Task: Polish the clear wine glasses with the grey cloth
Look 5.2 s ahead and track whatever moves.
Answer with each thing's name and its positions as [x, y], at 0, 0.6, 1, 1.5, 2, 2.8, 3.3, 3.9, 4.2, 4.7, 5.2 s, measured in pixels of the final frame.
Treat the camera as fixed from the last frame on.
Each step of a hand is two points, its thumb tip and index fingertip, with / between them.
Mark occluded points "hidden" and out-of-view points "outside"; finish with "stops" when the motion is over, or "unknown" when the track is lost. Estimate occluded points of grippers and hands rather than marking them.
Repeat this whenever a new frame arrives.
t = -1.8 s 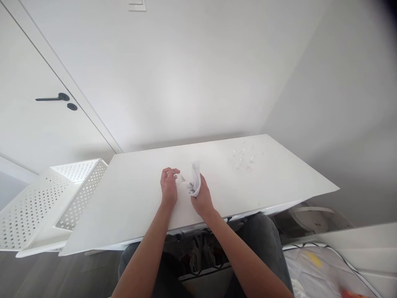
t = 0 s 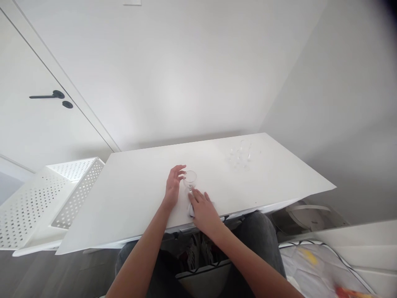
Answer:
grey cloth: [192, 207] [253, 194] [252, 186] stops
clear wine glass: [190, 181] [253, 171] [254, 166] [253, 168] [251, 167] [253, 166] stops
left hand: [177, 178]/[182, 168] [181, 174]/[173, 187] [183, 175]/[174, 187] [184, 174]/[177, 188] [183, 174]/[177, 189] [187, 176]/[178, 189] [194, 193]/[179, 196] [196, 194]/[180, 196] [196, 194]/[181, 196] [196, 194]/[181, 196] [196, 188]/[182, 192]
right hand: [196, 214]/[189, 194] [254, 198]/[247, 184] [253, 189]/[247, 178] [253, 189]/[249, 179] [251, 188]/[249, 178] [252, 186]/[250, 177] [254, 188]/[256, 188] [254, 188]/[256, 189] [254, 188]/[256, 189] [254, 188]/[256, 189] [253, 187]/[258, 183]

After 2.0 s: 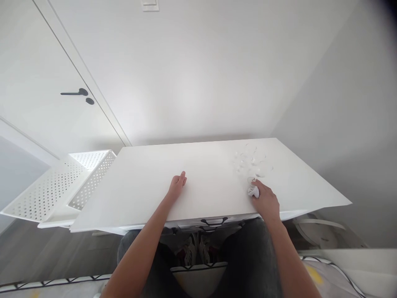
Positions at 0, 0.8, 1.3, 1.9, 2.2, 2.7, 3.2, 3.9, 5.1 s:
grey cloth: [254, 191] [253, 190] [255, 192] [255, 192] [256, 192] [256, 191] [256, 190] [265, 194] [255, 184]
left hand: [185, 171]/[178, 185] [189, 174]/[179, 185] [194, 190]/[180, 192] [196, 192]/[181, 192] [196, 192]/[181, 192] [196, 191]/[181, 192] [197, 186]/[183, 189] [226, 177]/[225, 166] [243, 173]/[242, 164]
right hand: [254, 193]/[252, 182] [254, 191]/[253, 182] [256, 193]/[258, 193] [256, 193]/[258, 194] [256, 193]/[259, 194] [256, 193]/[258, 194] [255, 191]/[261, 188] [265, 197]/[258, 184] [252, 186]/[247, 172]

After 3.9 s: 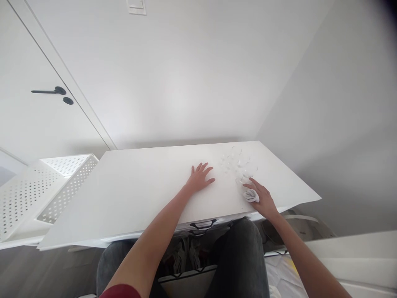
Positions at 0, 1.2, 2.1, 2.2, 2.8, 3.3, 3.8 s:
grey cloth: [251, 195] [242, 186] [241, 185] [240, 184] [240, 184] [227, 182] [215, 180]
clear wine glass: [244, 173] [239, 167] [239, 167] [238, 167] [237, 166] [224, 166] [211, 165]
clear wine glass: [245, 163] [249, 165] [249, 165] [248, 165] [248, 166] [235, 164] [221, 163]
clear wine glass: [227, 163] [229, 163] [230, 163] [230, 162] [229, 162] [216, 162] [204, 161]
clear wine glass: [236, 155] [236, 155] [236, 153] [236, 153] [233, 153] [220, 152] [206, 151]
left hand: [214, 180]/[213, 169] [231, 176]/[229, 167] stops
right hand: [251, 198]/[245, 186] [239, 188]/[234, 174] stops

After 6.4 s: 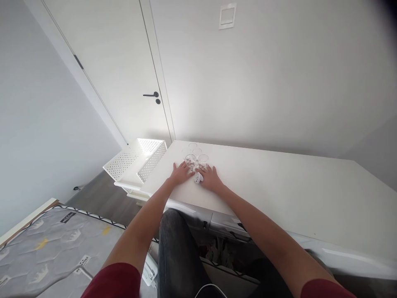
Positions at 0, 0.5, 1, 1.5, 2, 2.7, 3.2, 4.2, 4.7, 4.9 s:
grey cloth: [198, 178] [196, 177] [195, 177] [195, 177] [198, 181] [205, 182] [232, 187] [248, 153] [239, 158] [235, 163]
clear wine glass: [203, 161] [202, 161] [201, 160] [200, 160] [202, 161] [208, 165] [213, 165] [226, 152] [228, 153] [230, 153]
left hand: [195, 172]/[194, 164] [194, 172]/[193, 164] [193, 171]/[192, 166] [192, 174]/[190, 165] [188, 177]/[183, 166] [203, 173]/[202, 172] [213, 166]/[209, 160] [230, 152]/[231, 148] [233, 153]/[231, 149] [235, 155]/[235, 150]
right hand: [199, 180]/[196, 169] [197, 180]/[195, 169] [194, 180]/[194, 168] [195, 180]/[194, 167] [198, 184]/[198, 171] [206, 186]/[204, 174] [227, 187]/[224, 178] [251, 154]/[248, 153] [237, 160]/[239, 149] [231, 166]/[235, 150]

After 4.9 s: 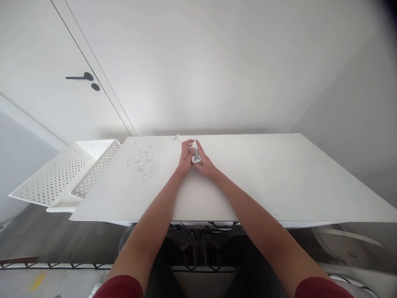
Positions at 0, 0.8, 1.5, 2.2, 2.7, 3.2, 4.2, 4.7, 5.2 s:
grey cloth: [196, 156] [205, 152] [201, 151] [195, 155] [199, 153] [203, 152] [218, 144] [211, 149] [208, 149]
clear wine glass: [189, 147] [191, 147] [189, 149] [187, 149] [188, 149] [191, 149] [209, 151] [202, 146] [206, 153]
left hand: [193, 148]/[194, 142] [195, 147]/[196, 142] [193, 146]/[193, 145] [189, 144]/[190, 146] [193, 146]/[191, 148] [196, 147]/[194, 146] [209, 162]/[209, 161] [204, 152]/[203, 155] [210, 163]/[204, 168]
right hand: [193, 162]/[196, 141] [205, 148]/[202, 140] [201, 156]/[199, 140] [194, 162]/[191, 145] [196, 158]/[194, 143] [201, 152]/[200, 140] [219, 141]/[218, 139] [215, 143]/[210, 145] [213, 143]/[210, 141]

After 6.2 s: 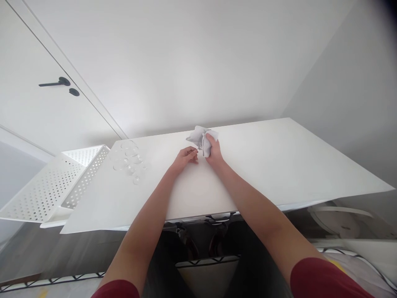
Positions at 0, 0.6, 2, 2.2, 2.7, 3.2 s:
grey cloth: [203, 139] [204, 141] [193, 145] [190, 143] [196, 130] [197, 150]
clear wine glass: [198, 141] [201, 143] [191, 145] [187, 139] [194, 144] [192, 151]
left hand: [198, 151]/[198, 154] [195, 152]/[191, 153] [179, 145]/[176, 152] [178, 145]/[177, 148] [187, 152]/[187, 155] [183, 152]/[186, 153]
right hand: [206, 134]/[206, 133] [208, 135]/[207, 135] [200, 136]/[192, 138] [198, 136]/[189, 134] [189, 147]/[186, 135] [198, 138]/[197, 141]

